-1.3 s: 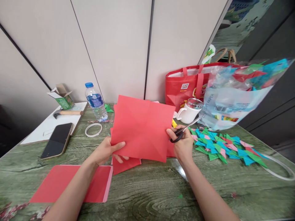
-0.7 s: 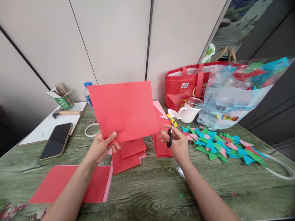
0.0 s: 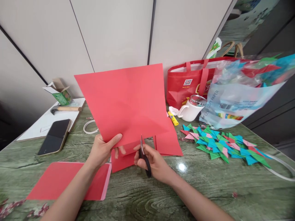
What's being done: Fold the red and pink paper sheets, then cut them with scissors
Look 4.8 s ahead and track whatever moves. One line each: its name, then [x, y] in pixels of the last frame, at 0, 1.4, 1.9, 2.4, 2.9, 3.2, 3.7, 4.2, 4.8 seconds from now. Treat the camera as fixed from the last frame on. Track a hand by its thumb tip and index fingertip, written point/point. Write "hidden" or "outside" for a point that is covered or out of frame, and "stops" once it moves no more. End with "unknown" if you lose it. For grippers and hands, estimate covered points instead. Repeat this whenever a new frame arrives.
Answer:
left hand: [123, 136]/[123, 140] [124, 138]/[125, 145] [124, 137]/[125, 146] [124, 138]/[125, 147] [124, 137]/[125, 148] [124, 137]/[125, 149] [123, 138]/[125, 150] [124, 138]/[124, 151] [123, 139]/[124, 153]

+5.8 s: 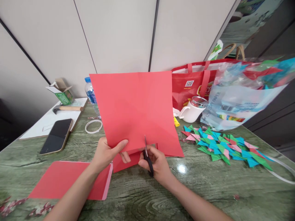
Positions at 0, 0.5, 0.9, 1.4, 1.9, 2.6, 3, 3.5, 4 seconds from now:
red paper sheet: [137, 113] [137, 113] [137, 113] [141, 116] [141, 117] [128, 125] [130, 128] [117, 123] [136, 143]
black-handled scissors: [147, 155] [147, 154] [147, 154] [149, 155] [149, 153] [146, 154] [147, 155] [162, 149] [162, 138]
left hand: [128, 142]/[128, 155] [129, 142]/[129, 154] [129, 142]/[129, 156] [132, 145]/[131, 161] [132, 144]/[131, 160] [119, 134]/[119, 127] [121, 135]/[121, 129] [107, 129]/[108, 121] [122, 144]/[124, 135]
right hand: [138, 162]/[141, 154] [138, 162]/[140, 154] [137, 162]/[142, 153] [139, 160]/[145, 156] [139, 159]/[146, 157] [137, 160]/[146, 159] [137, 165]/[139, 154] [158, 160]/[153, 151] [157, 141]/[154, 133]

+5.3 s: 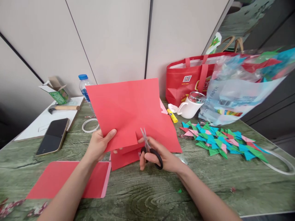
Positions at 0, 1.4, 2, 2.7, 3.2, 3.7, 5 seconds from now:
red paper sheet: [129, 115] [136, 119] [136, 118] [138, 119] [139, 119] [138, 119] [141, 121]
left hand: [119, 131]/[118, 130] [126, 136]/[125, 136] [126, 137]/[125, 137] [125, 139]/[124, 139] [125, 140]/[124, 140] [126, 140]/[125, 141] [131, 141]/[128, 143]
right hand: [146, 157]/[139, 144] [139, 153]/[140, 150] [138, 154]/[140, 149] [137, 157]/[139, 146] stops

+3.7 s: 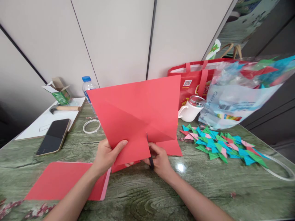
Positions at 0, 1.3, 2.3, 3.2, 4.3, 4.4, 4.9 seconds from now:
red paper sheet: [140, 121] [142, 123] [137, 127] [140, 130] stops
left hand: [128, 141]/[127, 143] [132, 143]/[130, 145] [122, 136]/[122, 134] [125, 138]/[124, 137] stops

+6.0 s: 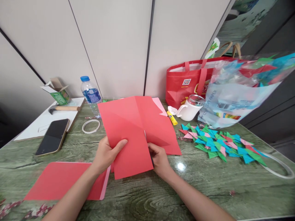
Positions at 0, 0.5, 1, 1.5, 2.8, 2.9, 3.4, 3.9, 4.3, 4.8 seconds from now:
red paper sheet: [142, 131] [144, 132] [143, 132] [145, 133] [144, 133] [144, 133] [142, 137] [143, 139] stops
left hand: [125, 140]/[123, 137] [127, 141]/[126, 139] [128, 141]/[126, 139] [129, 143]/[127, 141] [129, 143]/[127, 140] [130, 143]/[128, 140] [122, 137]/[123, 138] [124, 139]/[125, 144] stops

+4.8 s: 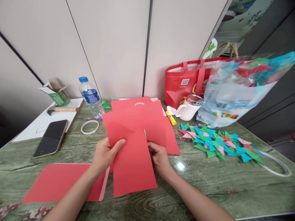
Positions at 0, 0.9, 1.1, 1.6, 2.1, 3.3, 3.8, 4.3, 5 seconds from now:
red paper sheet: [142, 140] [143, 141] [143, 141] [144, 142] [144, 142] [135, 151] [126, 125] [128, 126] [133, 124]
black-handled scissors: [149, 150] [151, 150] [150, 150] [151, 150] [151, 150] [144, 151] [153, 139] [160, 135] [169, 130]
left hand: [123, 140]/[124, 143] [124, 142]/[123, 146] [124, 142]/[123, 146] [126, 143]/[123, 148] [126, 143]/[123, 149] [115, 137]/[114, 136] [120, 136]/[122, 129] unknown
right hand: [138, 156]/[138, 150] [139, 155]/[139, 149] [138, 155]/[139, 149] [139, 155]/[140, 148] [139, 154]/[140, 149] [138, 161]/[132, 151] [147, 143]/[146, 134] [151, 139]/[152, 131] [159, 133]/[163, 124]

